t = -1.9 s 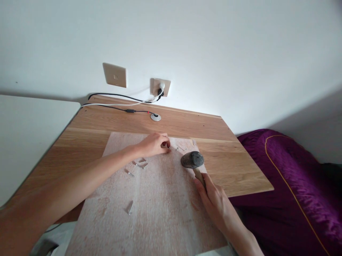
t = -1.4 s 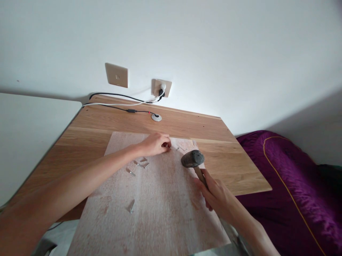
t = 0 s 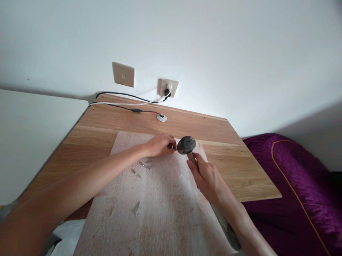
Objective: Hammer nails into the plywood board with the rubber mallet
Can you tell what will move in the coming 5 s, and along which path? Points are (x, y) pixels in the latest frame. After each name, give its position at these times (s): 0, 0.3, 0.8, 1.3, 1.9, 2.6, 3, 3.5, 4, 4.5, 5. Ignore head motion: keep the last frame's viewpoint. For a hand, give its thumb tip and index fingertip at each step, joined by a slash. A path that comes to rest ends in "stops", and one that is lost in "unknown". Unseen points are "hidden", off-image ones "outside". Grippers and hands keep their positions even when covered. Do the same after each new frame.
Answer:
rubber mallet: (186, 145) (185, 147) (191, 144) (185, 147) (185, 147) (190, 162) stops
small metal nail: (149, 162) (149, 162) (149, 162) (149, 162) (149, 162) (149, 162) (149, 162) (152, 160) (155, 159) (158, 157) (167, 143)
left hand: (174, 150)/(173, 152) (173, 150)/(173, 152) (173, 150)/(172, 152) (171, 150)/(172, 152) (172, 150)/(173, 152) (174, 151)/(175, 152) (164, 147)/(167, 149) (150, 160)/(158, 160) (151, 155)/(160, 158) (153, 156)/(158, 160) (163, 144)/(168, 149)
right hand: (190, 161)/(187, 162) (190, 162)/(186, 162) (192, 161)/(188, 160) (190, 163)/(186, 161) (190, 162)/(186, 161) (194, 178)/(190, 175) stops

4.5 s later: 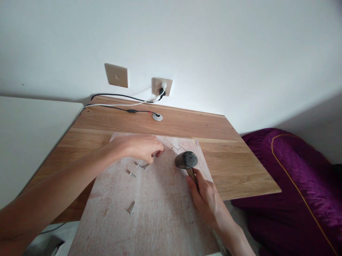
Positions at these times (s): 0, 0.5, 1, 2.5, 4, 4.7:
rubber mallet: (186, 160) (186, 160) (186, 160) (186, 160) (183, 149) (168, 143)
small metal nail: (153, 156) (162, 143) (163, 145) stops
left hand: (148, 156)/(153, 159) (158, 144)/(162, 148) (158, 145)/(162, 150) (164, 148)/(162, 150) (162, 148)/(161, 149) (163, 152)/(162, 148)
right hand: (189, 176)/(185, 175) (189, 176)/(185, 174) (189, 177)/(185, 175) (190, 176)/(186, 174) (186, 166)/(182, 166) (174, 157)/(171, 157)

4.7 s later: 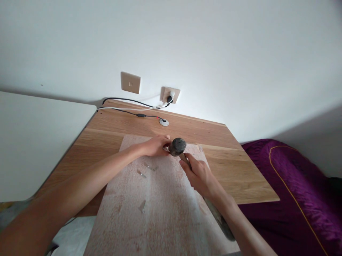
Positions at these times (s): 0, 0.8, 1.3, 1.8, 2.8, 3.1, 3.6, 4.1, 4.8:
rubber mallet: (177, 147) (181, 144) (179, 146) (184, 144) (183, 145) (182, 144) (181, 144) (179, 148) (190, 164)
right hand: (183, 160)/(179, 161) (184, 158)/(181, 158) (183, 159)/(181, 160) (186, 159)/(184, 158) (186, 159)/(183, 158) (186, 159)/(182, 157) (183, 159)/(181, 158) (183, 162)/(180, 162) (194, 179)/(189, 176)

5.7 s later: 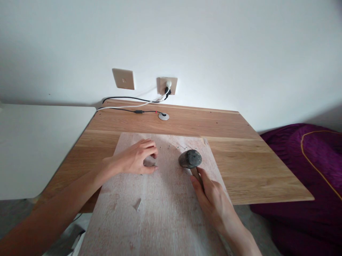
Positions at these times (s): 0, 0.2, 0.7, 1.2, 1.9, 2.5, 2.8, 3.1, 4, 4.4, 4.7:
rubber mallet: (190, 159) (190, 159) (190, 159) (190, 159) (190, 159) (190, 158) (192, 158) (197, 160) stops
small metal nail: (153, 164) (152, 164) (153, 155) (152, 150) (152, 143) (153, 133) (154, 132) (159, 134) (166, 146) stops
left hand: (156, 167)/(153, 161) (153, 164)/(151, 163) (154, 154)/(153, 156) (154, 151)/(154, 153) (152, 143)/(154, 144) (150, 133)/(153, 134) (151, 134)/(155, 135) (158, 136)/(163, 134) (165, 148)/(167, 148) stops
right hand: (193, 176)/(189, 173) (193, 176)/(189, 172) (193, 177)/(189, 172) (193, 177)/(189, 173) (193, 176)/(189, 173) (194, 176)/(189, 173) (198, 176)/(193, 172) (203, 178)/(198, 172) (203, 178)/(199, 175) (202, 179)/(197, 172) (203, 178)/(197, 171)

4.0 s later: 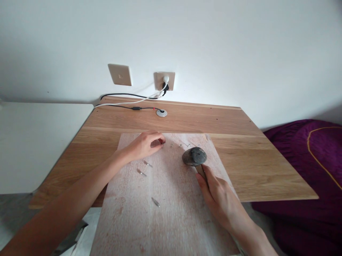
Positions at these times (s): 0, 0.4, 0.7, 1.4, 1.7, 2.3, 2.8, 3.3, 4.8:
rubber mallet: (194, 157) (194, 157) (193, 157) (181, 141) (172, 138) (171, 138) (169, 139) (172, 137) (178, 152)
left hand: (161, 144)/(164, 145) (161, 145)/(163, 146) (163, 145)/(163, 147) (161, 145)/(167, 137) (161, 146)/(169, 131) (160, 145)/(169, 130) (158, 145)/(169, 133) (161, 146)/(170, 134) (148, 164)/(150, 165)
right hand: (198, 175)/(195, 172) (198, 176)/(194, 169) (198, 175)/(194, 168) (185, 160)/(183, 161) (177, 154)/(175, 155) (177, 155)/(175, 154) (175, 156)/(174, 155) (176, 155)/(174, 154) (183, 169)/(181, 169)

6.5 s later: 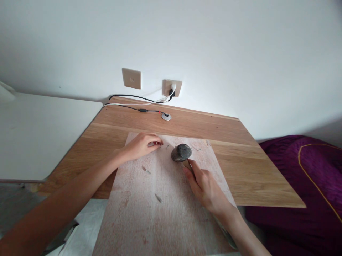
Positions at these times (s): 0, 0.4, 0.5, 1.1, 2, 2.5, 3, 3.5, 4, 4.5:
rubber mallet: (182, 153) (182, 153) (181, 153) (169, 140) (168, 140) (165, 141) (174, 152) stops
small metal nail: (146, 170) (146, 170) (146, 170) (146, 170) (146, 170) (146, 170) (146, 170) (148, 157) (153, 144) (155, 144)
left hand: (160, 145)/(162, 147) (160, 146)/(162, 148) (160, 146)/(164, 147) (158, 147)/(166, 141) (158, 147)/(166, 133) (158, 146)/(166, 132) (153, 166)/(157, 156) (148, 157)/(147, 159) (151, 144)/(153, 146) (154, 145)/(156, 147)
right hand: (186, 169)/(182, 167) (186, 169)/(182, 168) (185, 169)/(183, 169) (174, 155)/(172, 157) (173, 155)/(171, 155) (171, 156)/(169, 155) (178, 168)/(175, 166) stops

